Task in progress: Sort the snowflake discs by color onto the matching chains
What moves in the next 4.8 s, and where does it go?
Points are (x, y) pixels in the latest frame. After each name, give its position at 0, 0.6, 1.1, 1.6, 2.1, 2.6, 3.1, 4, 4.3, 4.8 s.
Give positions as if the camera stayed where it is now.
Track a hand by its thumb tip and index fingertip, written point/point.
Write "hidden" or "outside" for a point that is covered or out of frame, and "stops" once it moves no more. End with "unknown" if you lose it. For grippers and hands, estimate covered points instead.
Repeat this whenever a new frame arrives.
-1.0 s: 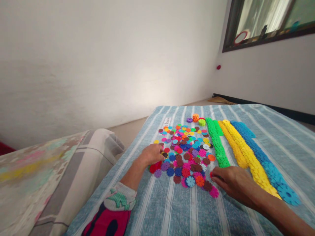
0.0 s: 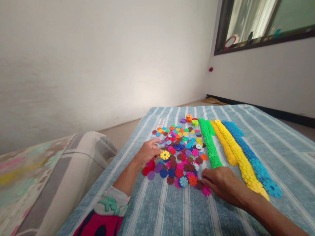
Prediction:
yellow snowflake disc: (165, 155) (191, 173) (257, 182) (262, 191) (266, 199) (264, 200) (260, 193) stops
pile of mixed-color snowflake discs: (178, 155) (178, 155) (178, 155) (178, 155) (178, 155) (178, 155) (178, 155) (180, 154) (179, 147) (178, 144)
left hand: (163, 152)/(163, 144) (192, 167)/(190, 163) (195, 168)/(193, 169) (194, 171)/(192, 171) (190, 174)/(188, 172) (163, 171)/(164, 169) unknown
right hand: (203, 178)/(208, 185) (195, 181)/(199, 186) (256, 176)/(259, 186) (262, 183)/(262, 191) (270, 206)/(272, 207) (263, 204)/(273, 212) (214, 204)/(219, 210) (199, 207)/(202, 212) (197, 204)/(201, 206) (195, 200)/(199, 200)

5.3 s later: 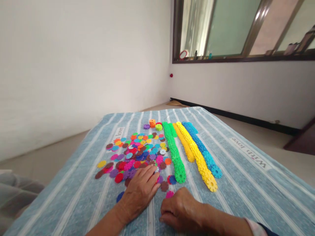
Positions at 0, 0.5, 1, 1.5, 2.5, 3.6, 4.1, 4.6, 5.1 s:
left hand: (157, 182)/(159, 175) (155, 182)/(158, 175) (154, 182)/(157, 174) (153, 181)/(156, 174) (153, 179)/(155, 174) (152, 177)/(154, 173) (149, 180)/(152, 181) (137, 174)/(141, 176) (140, 173)/(142, 171)
right hand: (161, 221)/(166, 218) (156, 219)/(163, 213) (157, 219)/(161, 212) (158, 218)/(161, 212) (160, 219)/(163, 218) (163, 218)/(166, 221) (163, 218)/(167, 222) (165, 218)/(168, 224) (165, 220)/(167, 225)

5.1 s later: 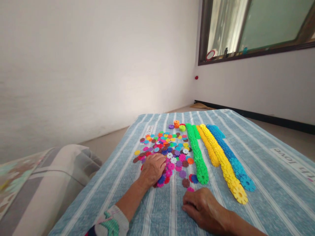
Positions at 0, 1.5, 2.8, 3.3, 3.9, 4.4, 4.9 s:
yellow snowflake disc: (186, 146) (186, 146) (185, 148) (186, 143) (192, 142) (218, 158) (215, 160)
left hand: (165, 163)/(167, 161) (169, 159)/(168, 160) (182, 149)/(184, 149) (184, 145)/(185, 144) (192, 144)/(190, 143) (215, 161)/(218, 162) (209, 157)/(213, 158)
right hand: (185, 208)/(187, 213) (185, 213)/(186, 215) (182, 211)/(182, 210) (180, 211)/(181, 209) (180, 208)/(183, 207) stops

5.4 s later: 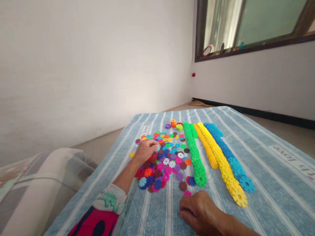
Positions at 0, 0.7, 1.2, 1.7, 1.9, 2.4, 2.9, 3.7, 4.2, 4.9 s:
yellow snowflake disc: hidden (165, 142) (165, 142) (165, 140) (165, 139) (166, 140) (167, 140) (169, 141) (171, 139) (169, 137)
pile of mixed-color snowflake discs: (162, 160) (162, 160) (157, 162) stops
left hand: (157, 146)/(159, 148) (135, 149)/(137, 150) (131, 149)/(134, 149) (130, 149)/(132, 149) (131, 149)/(133, 149) (132, 150)/(135, 150) stops
right hand: (182, 215)/(186, 219) (153, 191)/(156, 196) (143, 169)/(146, 162) (160, 143)/(162, 145) (166, 139)/(166, 138) (166, 142)/(166, 141) (169, 141)/(169, 140) (171, 143)/(172, 142) (174, 141)/(174, 140) (171, 140)/(171, 138)

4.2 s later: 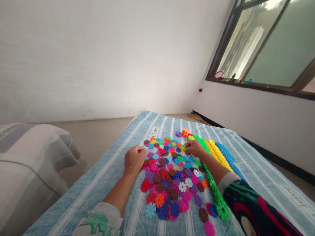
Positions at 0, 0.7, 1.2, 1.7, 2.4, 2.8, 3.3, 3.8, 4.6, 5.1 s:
yellow snowflake disc: (184, 148) (182, 145) (185, 146) (228, 165) (237, 186) (233, 184) (237, 195) (237, 194) (237, 198) hidden
right hand: (186, 151)/(185, 151) (182, 149)/(182, 147) (185, 149)/(186, 148) (229, 168)/(226, 165) (240, 192)/(232, 187) (234, 187)/(228, 184) (239, 200)/(235, 191) (238, 198)/(233, 190) (205, 172)/(204, 173) (189, 149)/(189, 148)

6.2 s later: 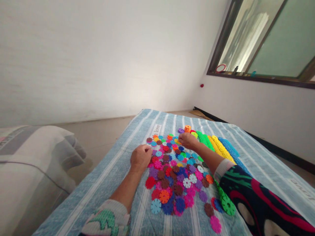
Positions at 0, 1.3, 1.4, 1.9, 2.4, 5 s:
yellow snowflake disc: hidden (175, 139) (175, 139) (178, 144) (180, 145) (239, 181)
right hand: (179, 140)/(180, 141) (179, 143)/(173, 139) (180, 143)/(173, 139) (180, 150)/(177, 144) (179, 152)/(178, 146) (247, 189)/(237, 185)

